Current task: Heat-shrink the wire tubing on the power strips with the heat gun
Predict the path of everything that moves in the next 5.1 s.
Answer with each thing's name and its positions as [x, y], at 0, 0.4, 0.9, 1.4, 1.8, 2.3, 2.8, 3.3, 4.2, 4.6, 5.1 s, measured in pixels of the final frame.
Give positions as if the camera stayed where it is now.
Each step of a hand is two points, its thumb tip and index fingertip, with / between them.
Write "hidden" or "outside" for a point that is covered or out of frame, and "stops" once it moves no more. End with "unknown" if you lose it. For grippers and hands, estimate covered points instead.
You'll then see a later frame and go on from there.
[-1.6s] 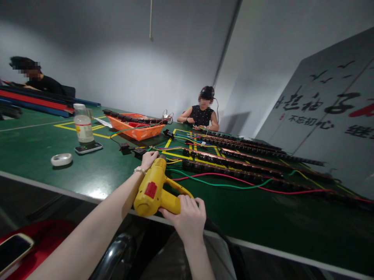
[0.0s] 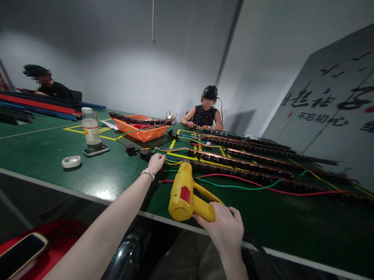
yellow heat gun: [186, 195] [184, 194] [172, 192] [160, 188] [161, 188] [173, 191] [182, 192] [182, 194] [178, 192] [166, 191] [158, 188]
left hand: [165, 156]/[166, 161] [166, 155]/[168, 154] [166, 154]/[166, 154] [164, 150]/[163, 148] [166, 152]/[166, 154] stops
right hand: [196, 211]/[209, 208] [194, 210]/[208, 206] [180, 208]/[195, 205] [167, 206]/[183, 200] [168, 206]/[184, 198] [182, 207]/[197, 202] [191, 211]/[205, 204] [196, 211]/[201, 200] [189, 209]/[200, 204] [176, 208]/[188, 202] [167, 205]/[180, 198]

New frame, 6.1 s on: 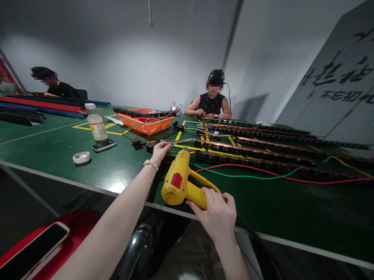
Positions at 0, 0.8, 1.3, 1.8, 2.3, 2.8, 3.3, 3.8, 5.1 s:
yellow heat gun: [179, 181] [186, 182] [171, 181] [166, 180] [178, 182] [188, 185] [188, 184] [177, 180] [191, 188]
right hand: [190, 199]/[202, 191] [196, 200]/[209, 194] [179, 198]/[193, 191] [175, 198]/[189, 189] [189, 199]/[201, 192] [200, 202]/[213, 195] [199, 201]/[212, 195] [186, 197]/[199, 191] [204, 206]/[217, 197]

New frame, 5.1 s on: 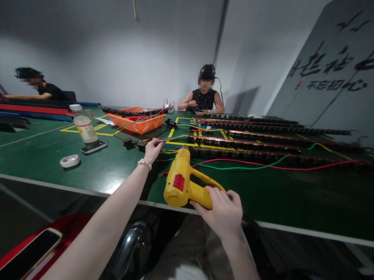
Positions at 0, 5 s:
black and copper power strip with short coloured wires: [239, 145] [264, 161]
left hand: [163, 143]/[164, 143] [207, 154]/[202, 150]

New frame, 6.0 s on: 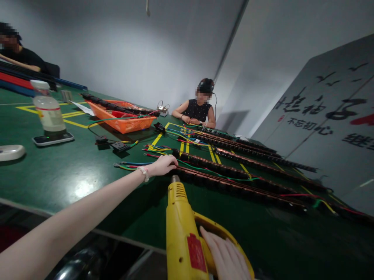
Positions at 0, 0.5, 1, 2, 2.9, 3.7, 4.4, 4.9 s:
yellow heat gun: hidden [184, 238] [171, 226] [168, 202] [122, 214] [170, 207] [170, 207] [137, 211]
left hand: [176, 166]/[177, 166] [161, 170]/[162, 165] [137, 166]/[132, 166] [136, 158]/[131, 163] [135, 159]/[131, 165] [133, 159]/[127, 166] [136, 155]/[130, 164] [136, 156]/[130, 164]

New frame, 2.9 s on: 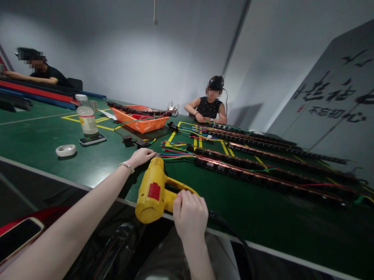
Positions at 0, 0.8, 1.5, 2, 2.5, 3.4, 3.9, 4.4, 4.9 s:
yellow heat gun: [155, 193] [192, 190] [191, 190] [166, 192] [153, 192] [192, 189] [192, 191] [170, 195] [154, 196]
right hand: [182, 194]/[178, 201] [216, 197]/[213, 203] [215, 197]/[213, 201] [188, 196]/[187, 201] [180, 194]/[178, 200] [214, 197]/[213, 201] [214, 198]/[213, 206] [193, 200]/[192, 206] [180, 199]/[179, 205]

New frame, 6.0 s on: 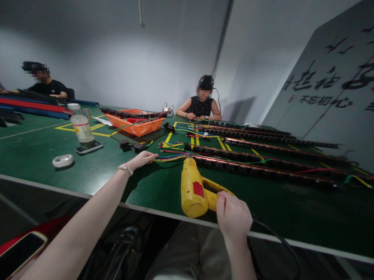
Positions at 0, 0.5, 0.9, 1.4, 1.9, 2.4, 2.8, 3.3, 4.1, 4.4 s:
yellow heat gun: [195, 190] [185, 193] [157, 197] [156, 196] [186, 191] [194, 188] [181, 191] [154, 195] [180, 194] [196, 188]
right hand: [222, 194]/[219, 196] [208, 196]/[208, 205] [182, 195]/[183, 203] [185, 195]/[182, 201] [211, 193]/[209, 200] [215, 192]/[216, 200] [203, 195]/[202, 202] [175, 197]/[178, 202] [207, 194]/[202, 196] [221, 193]/[217, 196]

